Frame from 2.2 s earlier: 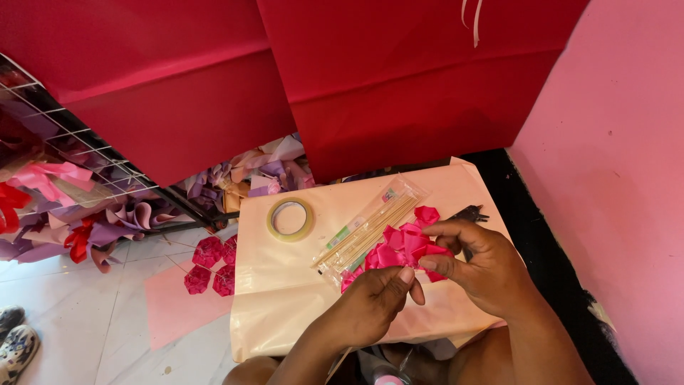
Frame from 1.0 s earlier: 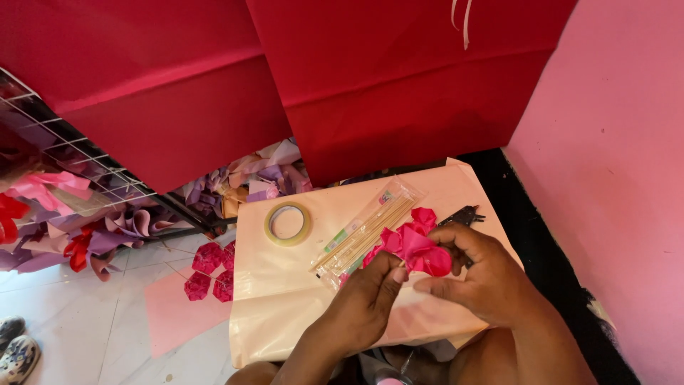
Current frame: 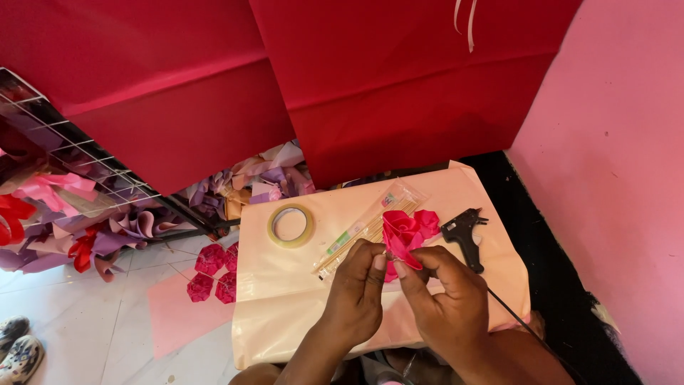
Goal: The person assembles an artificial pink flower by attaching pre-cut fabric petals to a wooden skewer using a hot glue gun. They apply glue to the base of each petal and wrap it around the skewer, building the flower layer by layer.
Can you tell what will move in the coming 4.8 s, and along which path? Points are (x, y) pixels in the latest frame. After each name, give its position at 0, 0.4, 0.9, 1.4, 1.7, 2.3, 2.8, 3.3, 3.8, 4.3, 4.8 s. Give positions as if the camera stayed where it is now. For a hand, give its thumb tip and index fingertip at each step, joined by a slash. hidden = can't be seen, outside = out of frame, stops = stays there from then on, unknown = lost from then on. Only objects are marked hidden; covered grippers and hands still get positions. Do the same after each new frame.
pink fabric rose on a wooden skewer: (401, 237) (397, 251) (397, 255) (402, 260) (407, 256) (414, 254) (415, 259) (416, 263) (394, 261) (396, 259) (407, 265)
left hand: (381, 257)/(395, 262) (381, 262)/(382, 311) (385, 275)/(379, 314) (382, 274)/(374, 320) (394, 278)/(400, 290) (396, 270)/(409, 278) (405, 283)/(407, 293) (415, 290)/(405, 298) (369, 283)/(382, 310) (371, 279)/(382, 303) (387, 282)/(406, 303)
right hand: (399, 266)/(406, 255) (385, 292)/(392, 281) (397, 286)/(402, 284) (401, 297)/(405, 295) (410, 297)/(417, 295) (407, 287)/(413, 286) (422, 283)/(430, 286) (421, 286)/(431, 291) (474, 241)/(475, 236) (481, 255)/(492, 228) (418, 286)/(429, 222)

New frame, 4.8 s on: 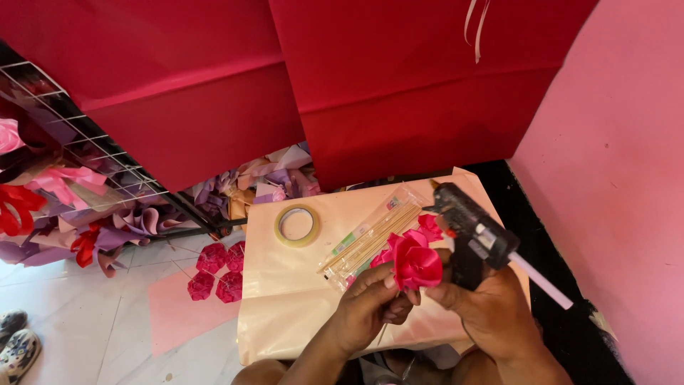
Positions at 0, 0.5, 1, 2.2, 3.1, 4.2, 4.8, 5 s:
pink fabric rose on a wooden skewer: (415, 263) (413, 257) (394, 239) (391, 241) (393, 238) (425, 258) (431, 262) (435, 266)
black hot glue gun: (473, 228) (477, 223) (484, 211) (478, 231) (469, 240) stops
left hand: (395, 280)/(413, 301) (395, 288)/(426, 293) (391, 258)/(392, 284) (394, 260)/(402, 276) (396, 258)/(399, 278) (411, 276)/(412, 300) (411, 276)/(422, 298) (419, 283)/(431, 297)
right hand: (426, 283)/(437, 223) (435, 273)/(448, 288) (472, 230)/(500, 211) (465, 249)/(489, 247) (449, 257)/(456, 247) (431, 292)/(432, 280) (430, 294)/(431, 283) (434, 289)/(438, 286)

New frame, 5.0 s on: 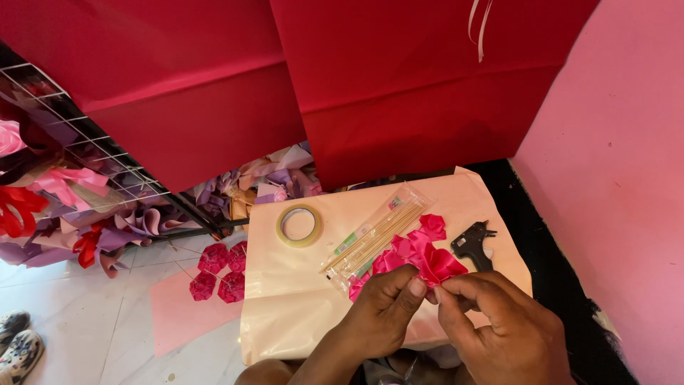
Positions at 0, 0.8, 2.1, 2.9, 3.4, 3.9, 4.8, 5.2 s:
pink fabric rose on a wooden skewer: (437, 266) (419, 261) (415, 263) (428, 285) (424, 277) (419, 281) (394, 250) (407, 249)
black hot glue gun: (472, 243) (470, 242) (527, 290) (450, 271) stops
left hand: (421, 283)/(434, 298) (409, 283)/(411, 288) (402, 291)/(412, 286) (412, 310)/(414, 289) (407, 299)/(409, 277) (398, 282)/(404, 261) (391, 270)/(405, 251) (396, 266)/(409, 263)
right hand: (437, 289)/(441, 287) (471, 253)/(506, 224) (522, 314)/(516, 261) (435, 325)/(444, 299) (429, 292)/(435, 288) (419, 290)/(423, 292) (404, 271)/(394, 250) (399, 272)/(395, 271)

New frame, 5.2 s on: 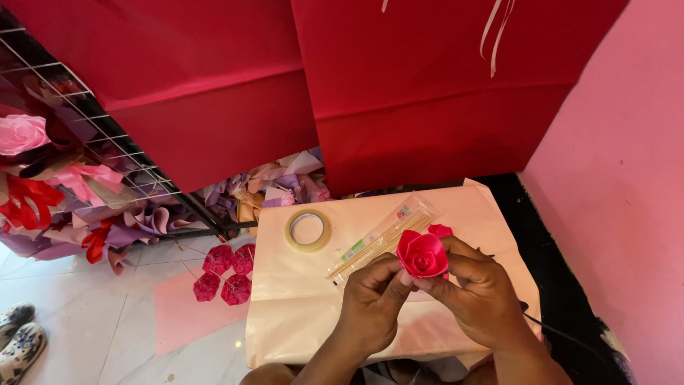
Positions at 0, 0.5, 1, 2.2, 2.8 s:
pink fabric rose on a wooden skewer: (422, 256) (416, 249) (419, 254) (381, 219) (411, 229)
black hot glue gun: (485, 274) (485, 274) hidden (477, 270) (521, 272)
left hand: (412, 273)/(424, 270) (401, 265)/(414, 288) (411, 268)/(421, 291) (372, 240)/(391, 253) (405, 261)/(424, 267)
right hand: (414, 279)/(410, 277) (413, 279)/(407, 272) (424, 274)/(416, 269) (476, 284)/(509, 258) (517, 294)/(490, 279)

